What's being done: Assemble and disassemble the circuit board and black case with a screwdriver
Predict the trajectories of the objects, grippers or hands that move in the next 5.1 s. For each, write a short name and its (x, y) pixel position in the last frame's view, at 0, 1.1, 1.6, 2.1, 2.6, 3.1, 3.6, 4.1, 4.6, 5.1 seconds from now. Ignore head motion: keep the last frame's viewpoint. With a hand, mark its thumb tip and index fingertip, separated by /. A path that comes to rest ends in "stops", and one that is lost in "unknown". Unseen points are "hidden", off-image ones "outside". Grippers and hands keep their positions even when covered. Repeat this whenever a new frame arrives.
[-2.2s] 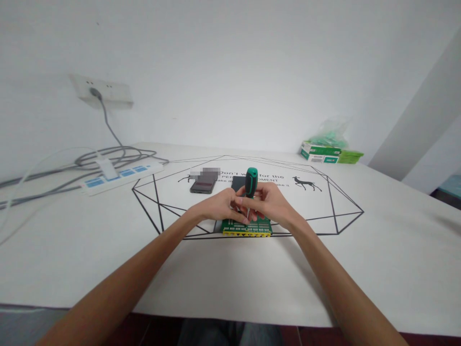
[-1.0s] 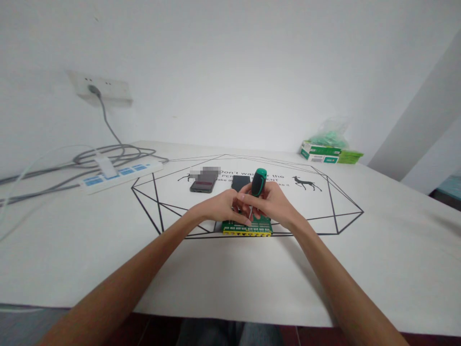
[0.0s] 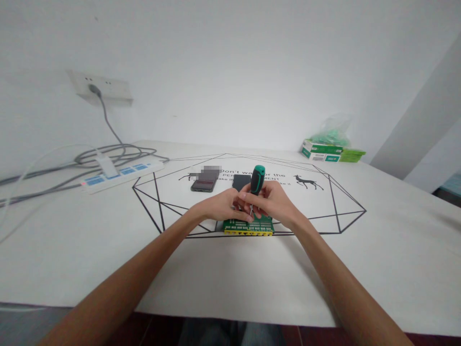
green and black screwdriver: (256, 185) (256, 184) (257, 185) (263, 181) (261, 182) (259, 183) (260, 183) (261, 182) (281, 171) (275, 173)
left hand: (252, 223)/(254, 221) (251, 224)/(254, 221) (250, 225)/(251, 224) (246, 222)/(252, 223) (244, 224)/(251, 225) (245, 225)/(252, 226) (245, 225)/(251, 226) (247, 226)/(252, 227) (245, 200)/(246, 202) (237, 205)/(233, 208)
right hand: (238, 196)/(240, 201) (238, 193)/(245, 207) (240, 188)/(249, 208) (250, 178)/(250, 195) (245, 181)/(251, 202) (242, 184)/(252, 204) (242, 185)/(252, 205) (246, 183)/(249, 199) (268, 163)/(265, 180) (261, 170)/(261, 185)

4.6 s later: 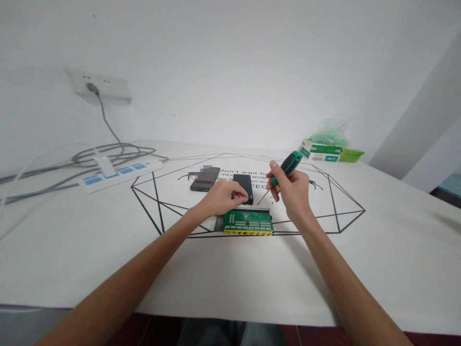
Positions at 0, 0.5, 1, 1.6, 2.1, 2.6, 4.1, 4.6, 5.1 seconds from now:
green and black screwdriver: (284, 170) (277, 172) (270, 175) (265, 178) (264, 178) (258, 180) (253, 181) (258, 181) (260, 180)
green circuit board in black base: (247, 222) (247, 222) (251, 222) (267, 229) stops
left hand: (246, 199)/(247, 201) (238, 204)/(235, 207) (231, 213)/(232, 212) (247, 217)/(245, 216) (246, 219)/(245, 216) (252, 214)/(253, 214) (255, 214)/(253, 216) (257, 214)/(258, 217) (254, 215)/(258, 218)
right hand: (271, 162)/(267, 179) (263, 169)/(263, 184) (256, 173)/(262, 196) (250, 180)/(264, 204) (249, 182)/(264, 204) (247, 189)/(251, 191) (243, 193)/(246, 195) (243, 189)/(249, 199) (244, 188)/(251, 198)

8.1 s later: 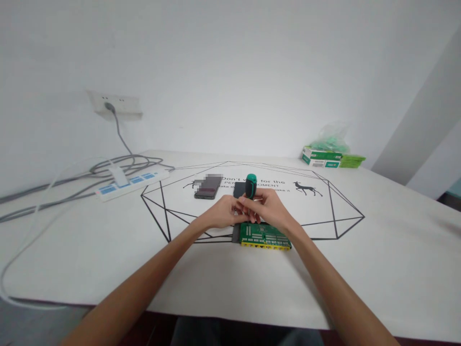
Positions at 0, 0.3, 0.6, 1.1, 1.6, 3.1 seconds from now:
green and black screwdriver: (251, 190) (250, 188) (251, 189) (255, 189) (262, 188) (291, 209)
left hand: (251, 219)/(251, 223) (249, 220)/(251, 222) (249, 222)/(251, 224) (252, 219)/(255, 223) (252, 220)/(252, 222) (257, 252)/(263, 222)
right hand: (238, 199)/(244, 206) (238, 199)/(244, 209) (239, 199)/(244, 207) (240, 196)/(249, 208) (246, 191)/(251, 204) (285, 209)/(293, 208)

